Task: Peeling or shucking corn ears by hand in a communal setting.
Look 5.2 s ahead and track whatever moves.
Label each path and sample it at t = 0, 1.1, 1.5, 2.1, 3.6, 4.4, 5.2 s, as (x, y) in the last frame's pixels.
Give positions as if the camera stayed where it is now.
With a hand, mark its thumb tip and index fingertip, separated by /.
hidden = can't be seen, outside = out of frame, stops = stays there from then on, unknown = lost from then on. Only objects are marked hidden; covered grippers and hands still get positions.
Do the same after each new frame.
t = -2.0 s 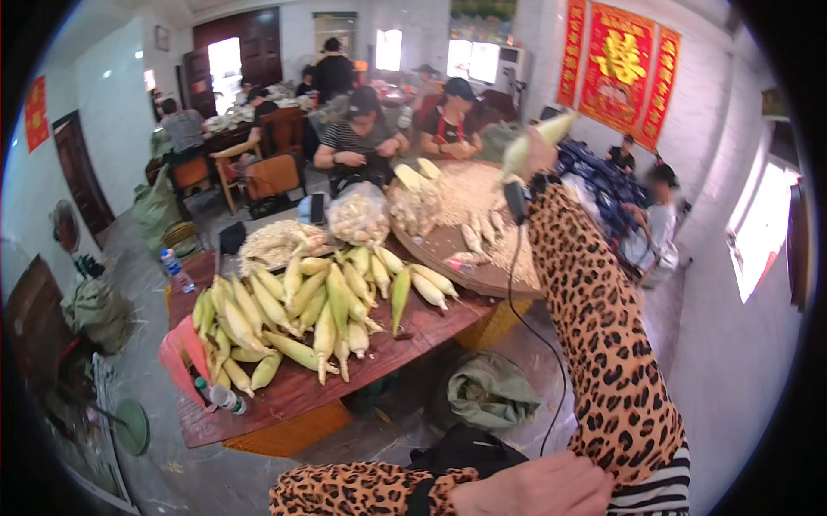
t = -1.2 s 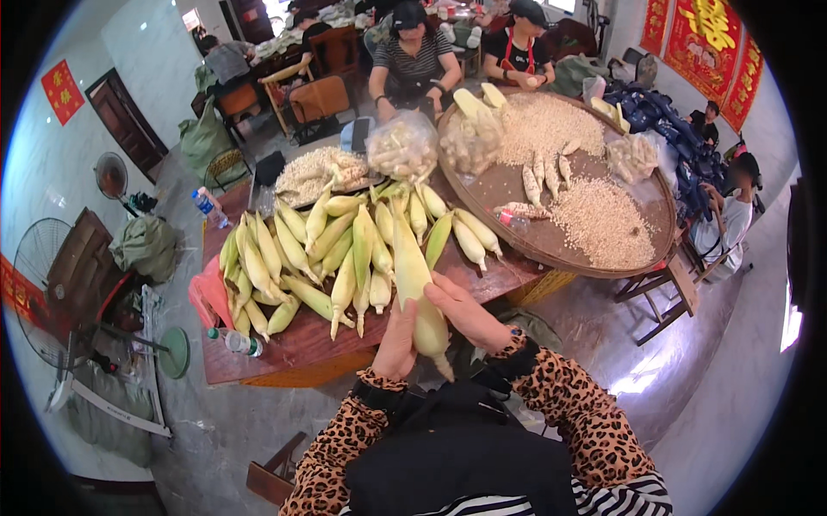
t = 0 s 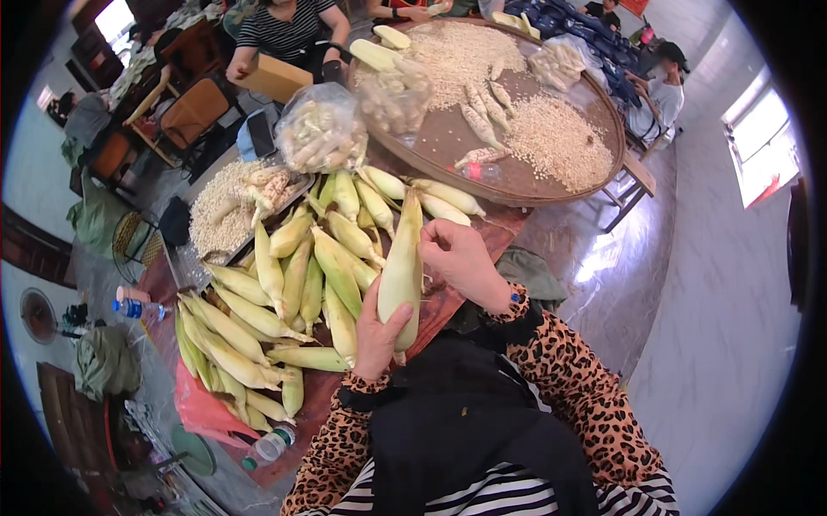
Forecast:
pale green ear of corn: (402, 277) hidden hidden hidden (350, 294) (345, 291) (310, 291)
left hand: (409, 306)/(389, 274) (345, 332)/(345, 302) (369, 318)/(383, 296) (392, 268)/(435, 267) (353, 304)/(348, 286) (359, 305)/(344, 287) (327, 304)/(308, 287)
right hand: (423, 247)/(423, 251) (416, 248)/(414, 247) (396, 216)/(397, 217) (432, 211)/(434, 215) (376, 293)/(369, 301) (379, 299)/(379, 300) (430, 244)/(427, 246)

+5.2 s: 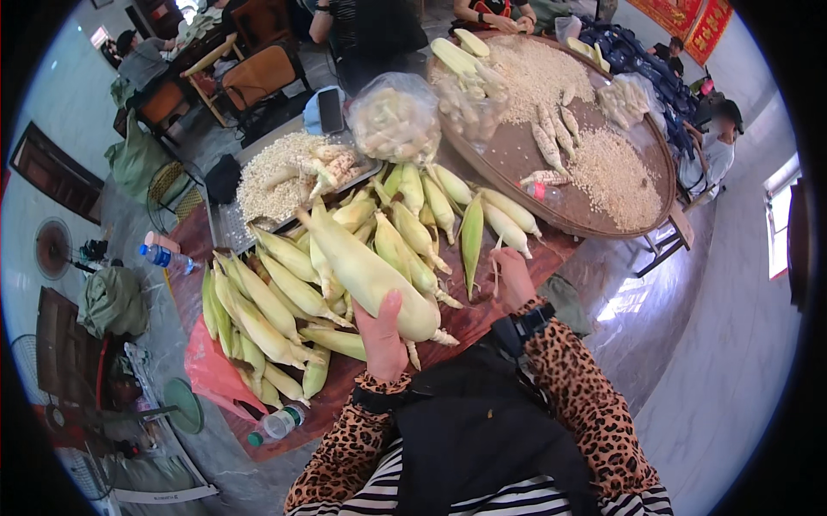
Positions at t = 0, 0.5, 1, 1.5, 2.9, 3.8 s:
pale green ear of corn: (375, 277) (397, 272) (385, 278) (401, 278) (380, 285) (377, 277)
left hand: (392, 293)/(370, 273) (421, 293)/(396, 275) (413, 299)/(379, 277) (406, 293)/(392, 274) (412, 298)/(376, 279) (414, 294)/(380, 278)
right hand: (490, 253)/(485, 254) (429, 287)/(432, 288) (485, 275)/(483, 277) (430, 286)/(429, 291) (430, 293)/(434, 287) (426, 303)/(426, 287)

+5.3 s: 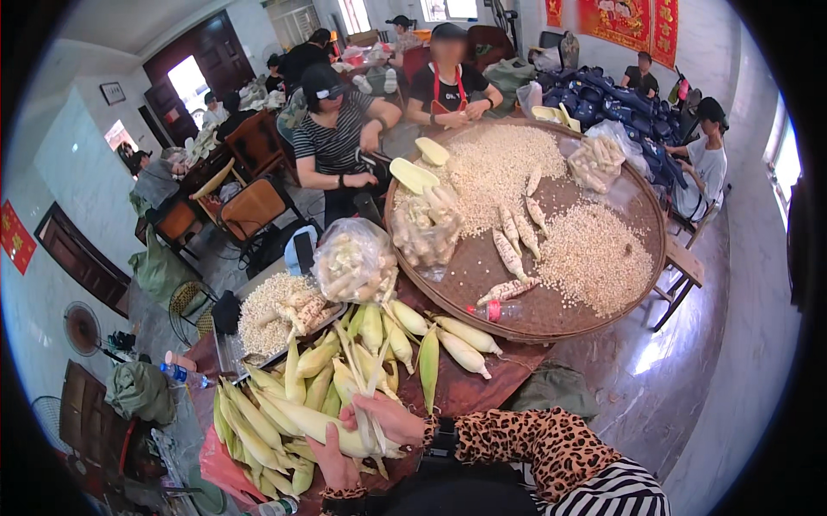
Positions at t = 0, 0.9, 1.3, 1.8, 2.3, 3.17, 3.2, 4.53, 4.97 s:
pale green ear of corn: (323, 428) (280, 452) (286, 459) (333, 458) (351, 456) (321, 467) (322, 467) (321, 464) (299, 472)
bunch of torn corn husks: (368, 406) (359, 428) (290, 420) (329, 413) (347, 404) (327, 422) (326, 422) (322, 429) (389, 382)
left hand: (335, 426)/(317, 416) (275, 457)/(279, 440) (294, 473)/(293, 451) (353, 467)/(329, 448) (371, 466)/(341, 458) (304, 466)/(320, 451) (305, 465)/(319, 451) (319, 459)/(311, 450) (291, 472)/(286, 464)
right hand: (352, 398)/(347, 406) (351, 424)/(343, 429) (280, 439)/(287, 436) (325, 433)/(329, 431) (353, 431)/(356, 425) (321, 450)/(317, 448) (320, 450)/(316, 448) (319, 454)/(314, 438) (367, 383)/(364, 386)

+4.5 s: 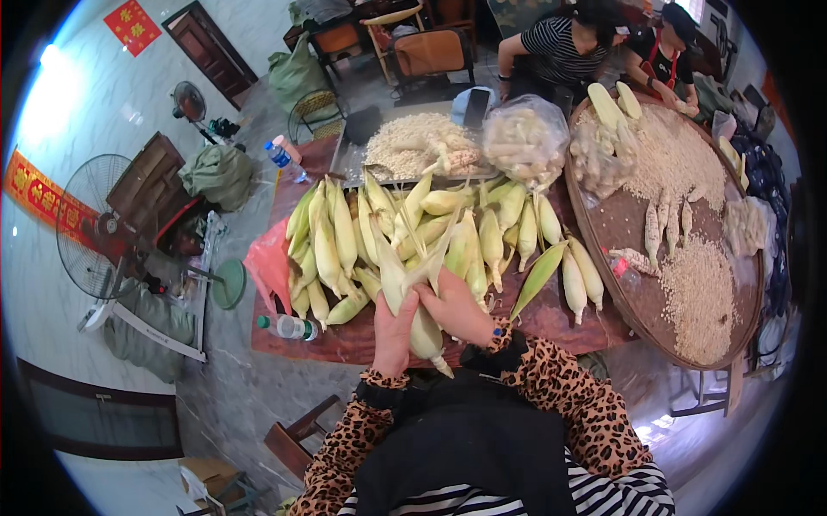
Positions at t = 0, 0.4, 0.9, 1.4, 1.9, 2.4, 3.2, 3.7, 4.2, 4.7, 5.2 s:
pale green ear of corn: (406, 299) (376, 296) (404, 291) (355, 295) (279, 311) (386, 280) hidden hidden hidden (400, 293) (398, 290)
bunch of torn corn husks: (435, 262) (507, 262) (425, 260) (467, 294) (558, 298) (465, 256) (416, 241) (415, 231) (451, 285) (409, 233) (405, 230)
left hand: (410, 293)/(402, 280) (370, 291)/(366, 281) (409, 296)/(400, 274) (335, 277)/(355, 278) (302, 289)/(312, 278) (386, 284)/(383, 271) (410, 293)/(398, 278) (413, 293)/(386, 270) (393, 288)/(375, 275) (393, 291)/(383, 276) (405, 290)/(386, 274)
right hand: (416, 287)/(418, 268) (486, 249)/(481, 251) (409, 268)/(407, 261) (450, 275)/(458, 292) (552, 276)/(558, 294) (443, 260)/(446, 264) (402, 277)/(407, 285) (409, 271)/(413, 271) (443, 271)/(449, 280) (399, 262)/(405, 251) (399, 265)/(407, 250)

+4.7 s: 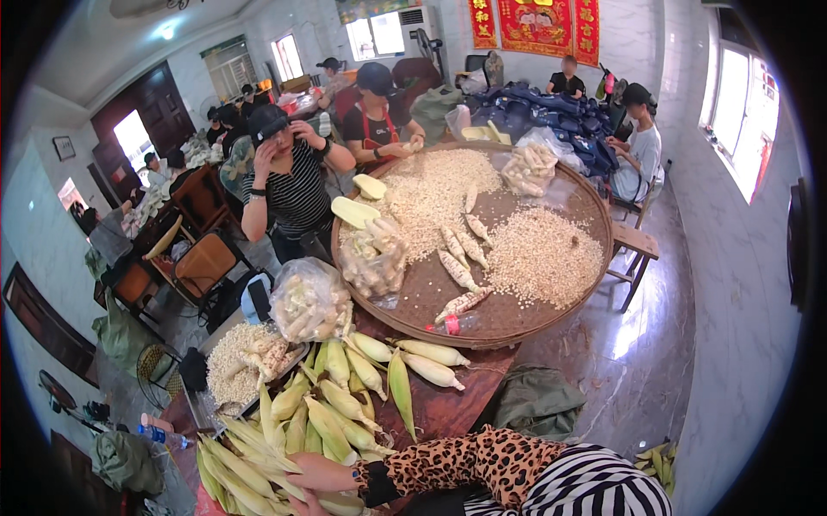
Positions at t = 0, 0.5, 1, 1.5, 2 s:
pale green ear of corn: (314, 490) (309, 492) (310, 493) (281, 510) (308, 492)
bunch of torn corn husks: (275, 451) (273, 450) (285, 448) (382, 426) (295, 458)
left hand: (310, 492)/(297, 484) (311, 490)/(292, 486) (310, 492)/(288, 490) (257, 511)/(265, 499) (315, 491)/(299, 481)
right hand: (287, 476)/(286, 464) (290, 476)/(288, 460) (300, 470)/(300, 463) (367, 420)/(380, 420) (299, 480)/(295, 472)

